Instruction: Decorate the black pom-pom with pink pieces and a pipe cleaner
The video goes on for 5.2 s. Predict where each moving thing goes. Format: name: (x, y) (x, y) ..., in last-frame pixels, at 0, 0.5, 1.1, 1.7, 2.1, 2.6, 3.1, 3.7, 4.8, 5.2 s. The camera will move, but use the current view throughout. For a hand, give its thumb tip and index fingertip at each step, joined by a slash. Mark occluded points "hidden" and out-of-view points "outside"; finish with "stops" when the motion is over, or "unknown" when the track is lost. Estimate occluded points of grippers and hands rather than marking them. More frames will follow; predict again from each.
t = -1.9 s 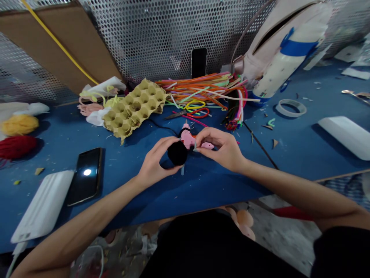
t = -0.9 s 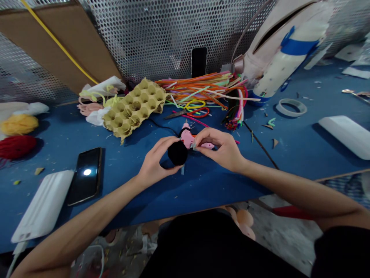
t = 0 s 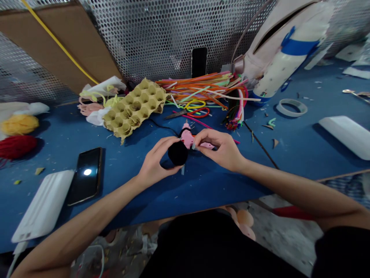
black pom-pom with pipe cleaner loop: (178, 153) (178, 153) (178, 153) (179, 156) (180, 157) (180, 157) (180, 157) (179, 157) (180, 159) (181, 160)
left hand: (180, 161)/(182, 141) (180, 162)/(182, 141) (180, 161)/(182, 141) (182, 164)/(183, 144) (183, 165)/(185, 145) (182, 165)/(185, 144) (181, 165)/(187, 144) (181, 164)/(185, 143) (181, 166)/(186, 147) (182, 168)/(187, 148)
right hand: (195, 147)/(195, 147) (195, 149)/(197, 148) (193, 155)/(198, 149) (197, 147)/(194, 145) (198, 148)/(193, 146) (198, 149)/(190, 147) (201, 142)/(195, 142) (199, 146)/(193, 145) (200, 147)/(193, 143) (203, 143)/(195, 138)

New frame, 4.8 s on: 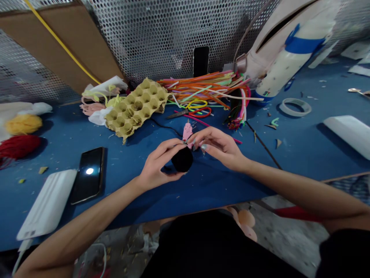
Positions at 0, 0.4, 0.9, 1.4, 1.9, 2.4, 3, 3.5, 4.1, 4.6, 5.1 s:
black pom-pom with pipe cleaner loop: (182, 159) (183, 160) (183, 161) (183, 160) (187, 166) (186, 165) (186, 162) (178, 154) (186, 168) stops
left hand: (183, 166)/(188, 147) (184, 168)/(189, 148) (185, 169)/(189, 150) (184, 167)/(189, 149) (186, 174)/(194, 158) (184, 172)/(192, 157) (181, 167)/(192, 157) (181, 163)/(180, 143) (187, 187)/(190, 154) (187, 186)/(192, 161) (189, 184)/(193, 157)
right hand: (203, 147)/(195, 143) (205, 143)/(197, 138) (205, 139)/(194, 135) (201, 143)/(196, 142) (194, 155)/(194, 153) (194, 154)/(192, 154) (201, 147)/(199, 146) (198, 152)/(196, 150) (196, 152)/(190, 151) stops

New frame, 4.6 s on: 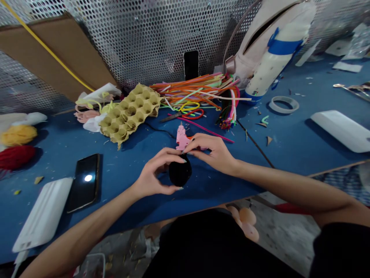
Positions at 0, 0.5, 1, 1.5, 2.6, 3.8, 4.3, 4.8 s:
black pom-pom with pipe cleaner loop: (180, 171) (179, 170) (175, 159) stops
left hand: (181, 187)/(184, 162) (183, 186)/(185, 159) (177, 166)/(178, 149) (180, 167)/(183, 150) (179, 168)/(183, 150) (181, 168)/(178, 149) stops

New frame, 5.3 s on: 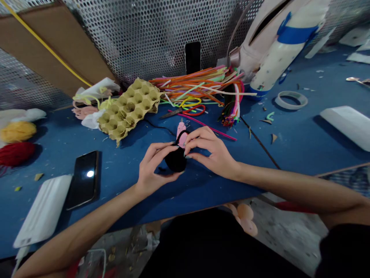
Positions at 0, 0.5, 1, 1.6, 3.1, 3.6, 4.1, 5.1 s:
black pom-pom with pipe cleaner loop: (176, 158) (176, 159) (175, 157) (176, 157) (167, 152) (175, 157) (164, 145) (156, 139)
left hand: (180, 167)/(178, 148) (181, 167)/(179, 149) (181, 166)/(177, 145) (181, 165)/(180, 146) (166, 166)/(167, 141) (181, 172)/(175, 145) (170, 156)/(161, 135) (161, 145)/(153, 130)
right hand: (185, 155)/(186, 154) (186, 155)/(186, 156) (187, 154)/(185, 153) (187, 156)/(186, 153) (193, 147)/(189, 151) (187, 158)/(185, 156) (209, 123)/(203, 128) (198, 108)/(192, 108)

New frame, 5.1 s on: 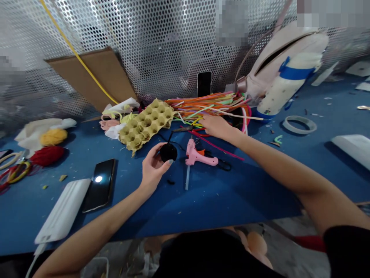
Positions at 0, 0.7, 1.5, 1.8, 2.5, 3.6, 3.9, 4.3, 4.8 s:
black pom-pom with pipe cleaner loop: (168, 153) (172, 157) (173, 171) (174, 172) (176, 173) (175, 171) stops
scissors with yellow and red handles: (193, 126) (217, 107) (204, 159) (207, 159) (207, 164) (208, 160) stops
left hand: (173, 159)/(166, 145) (177, 169)/(172, 147) (164, 181)/(182, 160) (165, 181)/(182, 160) (166, 182)/(185, 163) (164, 178)/(183, 161) (162, 176)/(182, 160) (163, 177)/(182, 160) (167, 182)/(181, 161)
right hand: (207, 126)/(201, 126) (215, 121)/(220, 116) (209, 160)/(215, 149) (213, 158)/(216, 147) (210, 164)/(217, 154) (213, 160)/(220, 153) (216, 159)/(223, 151) (215, 160)/(221, 151) (217, 162)/(223, 150)

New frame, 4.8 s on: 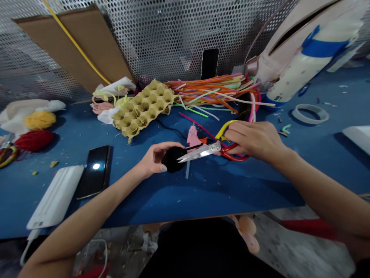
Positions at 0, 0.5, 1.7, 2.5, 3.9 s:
black pom-pom with pipe cleaner loop: (175, 158) (174, 158) (174, 155) (175, 163) (174, 169)
left hand: (167, 171)/(183, 149) (163, 164)/(183, 148) (165, 161)/(183, 145) (166, 181)/(185, 152) (164, 186)/(187, 160)
right hand: (221, 151)/(228, 139) (220, 142)/(227, 138) (219, 148)/(226, 142) (221, 148)/(233, 142) (220, 159)/(223, 149)

